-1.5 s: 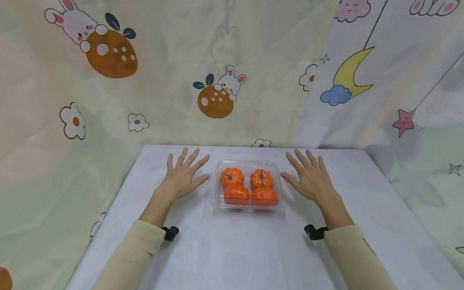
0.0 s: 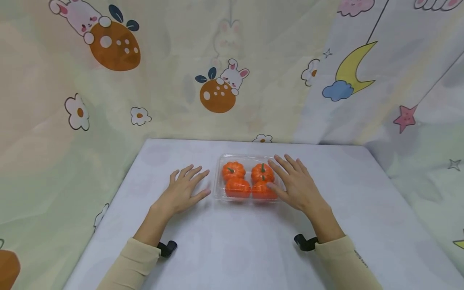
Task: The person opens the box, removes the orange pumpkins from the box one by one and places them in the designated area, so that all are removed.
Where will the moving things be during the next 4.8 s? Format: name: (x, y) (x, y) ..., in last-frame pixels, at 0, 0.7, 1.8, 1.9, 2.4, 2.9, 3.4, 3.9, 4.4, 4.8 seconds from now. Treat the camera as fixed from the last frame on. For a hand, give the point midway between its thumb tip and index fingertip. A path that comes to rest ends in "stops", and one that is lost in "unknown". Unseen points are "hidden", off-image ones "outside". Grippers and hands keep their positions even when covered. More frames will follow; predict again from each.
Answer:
left hand: (210, 182) (212, 196) (217, 202) (217, 202) (217, 201) (217, 200) stops
right hand: (270, 173) (247, 178) (223, 196) (223, 197) (228, 202) (230, 199) (231, 198) (229, 194) stops

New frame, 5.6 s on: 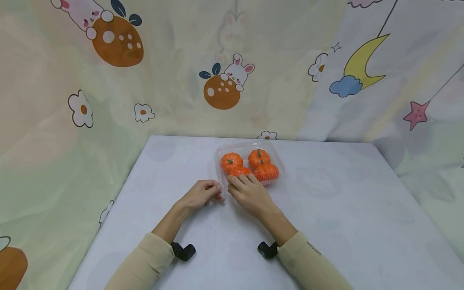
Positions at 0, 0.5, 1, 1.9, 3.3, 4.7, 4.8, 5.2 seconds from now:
right hand: (231, 186) (229, 185) (231, 170) (251, 173) (277, 180) (298, 163) (298, 159) (295, 140)

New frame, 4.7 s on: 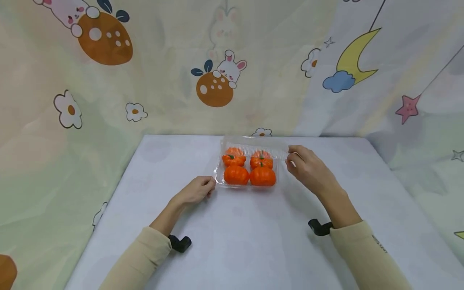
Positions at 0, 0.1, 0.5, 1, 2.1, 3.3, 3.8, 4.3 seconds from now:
right hand: (292, 160) (292, 156) (289, 137) (287, 125) (281, 134) (276, 150) (277, 155) (279, 158)

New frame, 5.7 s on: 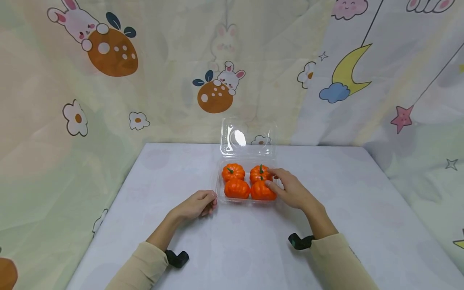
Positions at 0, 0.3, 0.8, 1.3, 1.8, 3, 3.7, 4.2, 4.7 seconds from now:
small orange pumpkin: (263, 190) (263, 190) (263, 191) (263, 191) (263, 186) (272, 172) (287, 168) (294, 167) (301, 169)
right hand: (268, 177) (267, 181) (265, 188) (266, 189) (266, 184) (275, 173) (293, 169) (300, 170) (305, 172)

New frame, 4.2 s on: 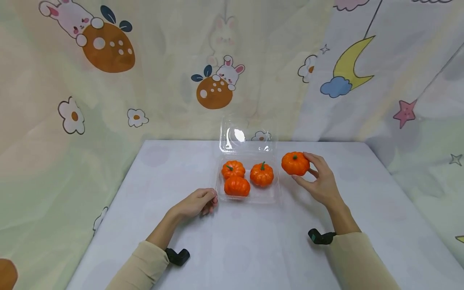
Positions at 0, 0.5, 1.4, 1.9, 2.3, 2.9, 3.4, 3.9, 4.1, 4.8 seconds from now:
small orange pumpkin: (295, 164) (302, 166) stops
right hand: (301, 166) (306, 169) (307, 171) (308, 172) (306, 169) (304, 165) (294, 161) (280, 164) (275, 165) (264, 172)

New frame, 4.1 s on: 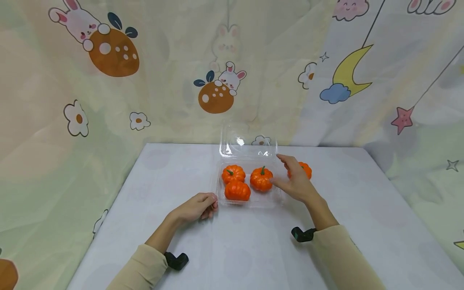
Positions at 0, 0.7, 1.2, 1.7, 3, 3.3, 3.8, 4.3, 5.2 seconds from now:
small orange pumpkin with long stem: (262, 180) (262, 180) (261, 180) (259, 180) (286, 172) (295, 175) (305, 183) (314, 181) (327, 172)
right hand: (275, 169) (264, 175) (262, 181) (259, 183) (287, 176) (297, 178) (308, 186) (319, 183) (332, 172)

